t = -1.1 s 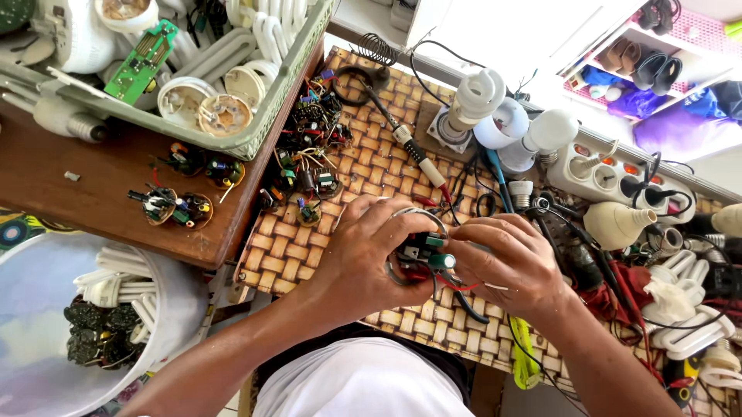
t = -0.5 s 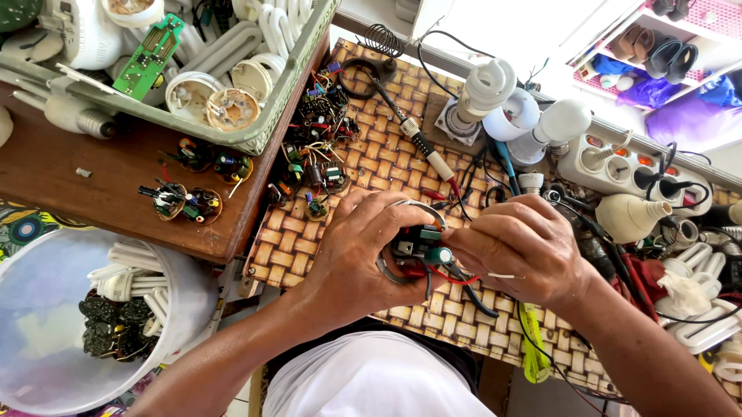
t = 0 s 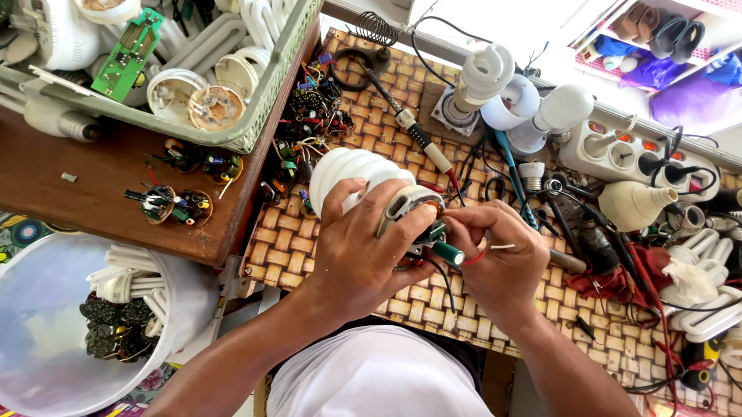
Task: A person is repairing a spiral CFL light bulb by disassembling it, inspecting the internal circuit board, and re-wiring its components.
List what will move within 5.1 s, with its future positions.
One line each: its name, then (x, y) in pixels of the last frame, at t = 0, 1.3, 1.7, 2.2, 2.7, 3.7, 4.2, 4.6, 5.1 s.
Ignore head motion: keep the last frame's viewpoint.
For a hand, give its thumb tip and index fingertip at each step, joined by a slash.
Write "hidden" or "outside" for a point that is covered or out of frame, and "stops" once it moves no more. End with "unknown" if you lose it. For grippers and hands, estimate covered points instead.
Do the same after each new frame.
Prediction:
spiral CFL bulb with exposed circuit board: (380, 206) (410, 257) (411, 257) (398, 243) (396, 244) (393, 234) (403, 231) (416, 222) (420, 227)
left hand: (443, 252)/(427, 208) (434, 303)/(437, 239) (445, 298)/(436, 232) (431, 305)/(406, 218) (424, 289)/(400, 211) (434, 276)/(376, 195) (443, 264)/(386, 191) (450, 249)/(396, 178) (456, 261)/(410, 180)
right hand: (447, 214)/(448, 218) (463, 273)/(457, 259) (450, 251)/(457, 255) (456, 257)/(456, 247) (442, 271)/(446, 250) (437, 241)/(431, 226) (442, 231)/(437, 219) (451, 220)/(450, 206) (462, 213)/(458, 201)

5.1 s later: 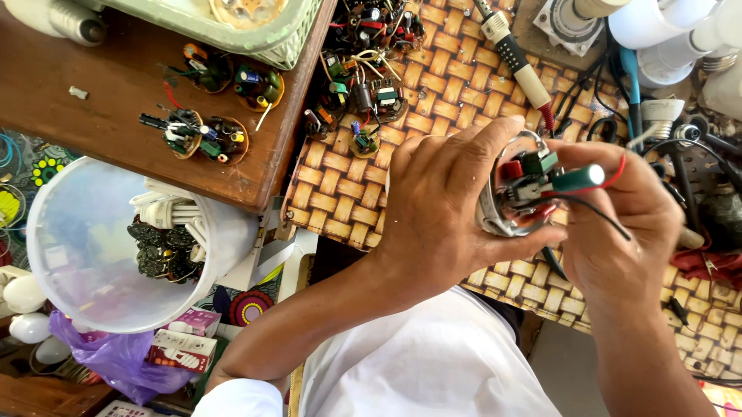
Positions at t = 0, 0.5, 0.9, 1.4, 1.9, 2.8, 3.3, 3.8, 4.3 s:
spiral CFL bulb with exposed circuit board: (510, 188) (514, 222) (501, 211) (457, 190) (455, 184) (456, 191) stops
black-handled needle-nose pliers: (553, 259) (553, 259) (553, 259) (558, 249) (579, 256) (642, 258) (608, 225) (598, 226) (599, 226)
left hand: (565, 244)/(514, 123) (554, 292)/(542, 170) (549, 280)/(524, 159) (542, 237)/(517, 155) (547, 221)/(516, 139) (555, 219)/(535, 155) (540, 228)/(543, 168) (543, 229)/(542, 168) (545, 224)/(544, 168)
right hand: (570, 172)/(565, 153) (706, 198)/(700, 161) (665, 198)/(658, 196) (543, 260)/(572, 227) (551, 252)/(581, 251) (633, 282)/(657, 269) (616, 252)/(651, 245) (596, 252)/(636, 254) (594, 250)/(633, 258)

